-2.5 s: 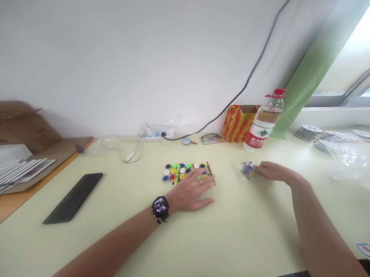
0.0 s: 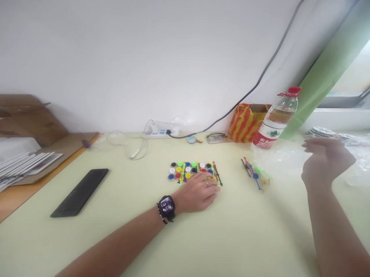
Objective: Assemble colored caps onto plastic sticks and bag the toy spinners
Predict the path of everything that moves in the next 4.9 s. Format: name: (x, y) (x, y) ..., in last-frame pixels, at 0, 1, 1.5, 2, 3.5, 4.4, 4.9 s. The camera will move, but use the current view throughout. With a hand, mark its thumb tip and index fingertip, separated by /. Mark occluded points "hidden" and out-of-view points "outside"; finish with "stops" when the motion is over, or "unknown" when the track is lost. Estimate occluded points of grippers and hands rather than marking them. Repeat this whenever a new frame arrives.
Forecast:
blue plastic stick: (256, 177) (256, 177) (256, 177) (254, 186) (227, 155) (228, 155) (231, 166)
blue round cap: (256, 176) (256, 176) (256, 176) (250, 179) (226, 154) (227, 154) (231, 162)
left hand: (215, 196)/(221, 193) (214, 194)/(220, 193) (215, 193)/(222, 192) (245, 187)/(251, 186) (229, 159)/(227, 156) (229, 160)/(227, 157) (232, 168)/(231, 165)
right hand: (312, 149)/(307, 143) (237, 132)/(249, 138) (251, 150)/(259, 161) (266, 148)/(259, 149) unknown

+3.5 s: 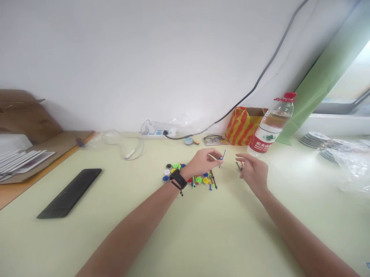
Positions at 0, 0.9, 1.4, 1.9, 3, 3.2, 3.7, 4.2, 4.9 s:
blue plastic stick: (222, 158) (223, 159) (226, 170) (226, 170) (238, 176) stops
blue round cap: (221, 158) (222, 158) (225, 166) (225, 167) (217, 168) hidden hidden hidden hidden
red plastic stick: hidden hidden hidden hidden (242, 158) (240, 155) (227, 159) (230, 157) (233, 170)
red round cap: hidden hidden hidden hidden (245, 160) (241, 154) (226, 158) hidden hidden
left hand: (224, 162)/(223, 159) (224, 163)/(223, 159) (227, 171)/(226, 168) (226, 172)/(226, 170) (219, 171)/(220, 168) (225, 165)/(228, 158) (229, 162)/(229, 158) (231, 172)/(229, 172) (224, 177)/(223, 176)

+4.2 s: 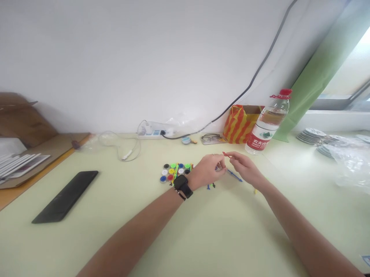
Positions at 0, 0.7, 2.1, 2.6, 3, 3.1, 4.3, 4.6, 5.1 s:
red plastic stick: (228, 155) (231, 168) stops
black plastic stick: hidden (237, 167) (228, 157) (226, 158) (228, 165) (231, 172) stops
black round cap: hidden hidden (224, 159) (222, 162) (225, 179) (221, 180) (216, 172) hidden hidden
green plastic stick: hidden hidden hidden hidden hidden hidden (251, 169) (237, 159) (230, 164)
green round cap: hidden hidden hidden hidden hidden hidden hidden (235, 161) (229, 166)
left hand: (228, 171)/(227, 171) (222, 176)/(221, 175) (226, 163)/(228, 158) (227, 167)/(229, 164) (227, 184)/(228, 183) (225, 184)/(224, 182) (221, 174)/(224, 169) (231, 169)/(233, 160) (231, 170)/(232, 168)
right hand: (231, 162)/(225, 159) (242, 168)/(242, 168) (226, 161)/(225, 161) (227, 164)/(226, 165) (232, 166)/(228, 160) (236, 160)/(235, 163) (249, 170)/(248, 170) (239, 164)/(239, 162) (234, 166)/(229, 164)

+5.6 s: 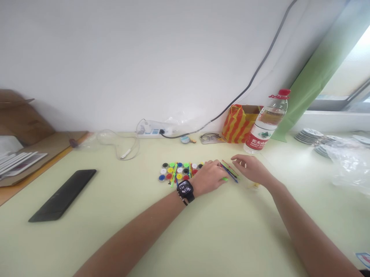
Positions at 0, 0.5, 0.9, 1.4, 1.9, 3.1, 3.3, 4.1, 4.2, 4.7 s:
green round cap: (225, 179) (220, 170) stops
white plastic stick: hidden (251, 165) (238, 161) (225, 157) (227, 161) hidden hidden hidden hidden hidden
white round cap: hidden hidden (239, 161) (225, 160) (224, 162) (218, 176) stops
yellow plastic stick: (254, 185) (254, 185) (254, 185) (254, 185) (254, 185) (254, 185) (252, 184) (243, 164) (241, 161) (237, 161)
yellow round cap: (256, 185) (256, 185) (256, 185) (256, 185) (256, 185) (256, 185) (257, 185) (242, 163) (241, 164) (235, 164)
left hand: (226, 180)/(225, 182) (219, 173)/(223, 168) (215, 173)/(215, 169) (227, 165)/(226, 159) (227, 164)/(228, 162) (224, 184)/(222, 171) (221, 183)/(220, 170) (216, 177)/(218, 171) (214, 173)/(218, 171) (218, 169)/(221, 164)
right hand: (236, 163)/(232, 162) (248, 168)/(250, 169) (236, 160)/(240, 166) (227, 155)/(226, 160) (226, 162)/(227, 162) (261, 187)/(256, 183) (261, 187)/(260, 186) (238, 170)/(241, 165) (236, 171)/(239, 165) (236, 166)/(236, 163)

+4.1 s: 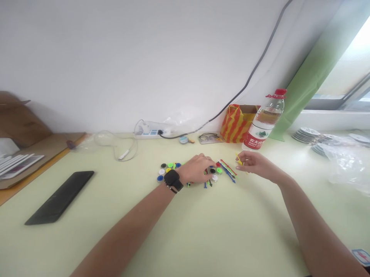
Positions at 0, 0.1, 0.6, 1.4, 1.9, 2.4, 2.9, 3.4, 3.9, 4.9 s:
blue plastic stick: (228, 174) (228, 174) (228, 174) (228, 174) (228, 174) (232, 177) (228, 179) stops
yellow plastic stick: (241, 163) (239, 160) (235, 161) (230, 156) (226, 162) hidden hidden hidden hidden hidden
yellow round cap: (240, 162) (239, 163) (233, 164) (222, 164) (226, 182) (222, 176) stops
left hand: (215, 176)/(217, 170) (212, 173)/(216, 171) (216, 169)/(220, 164) (224, 169)/(224, 168) (229, 186)/(227, 187) (224, 178)/(226, 172) (222, 176)/(222, 169) (219, 174)/(216, 172) (218, 180)/(215, 171) (218, 180)/(215, 172)
right hand: (236, 169)/(239, 165) (235, 170)/(237, 165) (235, 165)/(234, 162) (230, 161)/(226, 161) (227, 167)/(224, 163) (228, 171)/(225, 170) (224, 170)/(223, 171) (222, 170)/(216, 169) (222, 172)/(217, 168) (224, 178)/(219, 169)

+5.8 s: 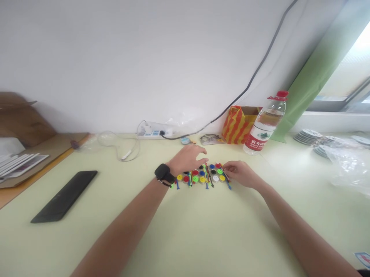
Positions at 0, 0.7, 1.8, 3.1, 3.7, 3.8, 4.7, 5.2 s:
left hand: (208, 160)/(207, 156) (164, 156)/(166, 156) (156, 170)/(158, 162) (157, 172)/(158, 160) unknown
right hand: (225, 173)/(222, 173) (229, 158)/(230, 169) (237, 165)/(238, 174) (230, 169)/(226, 160) (227, 172)/(225, 173) (227, 172)/(226, 173) (236, 165)/(233, 165) (223, 178)/(224, 180)

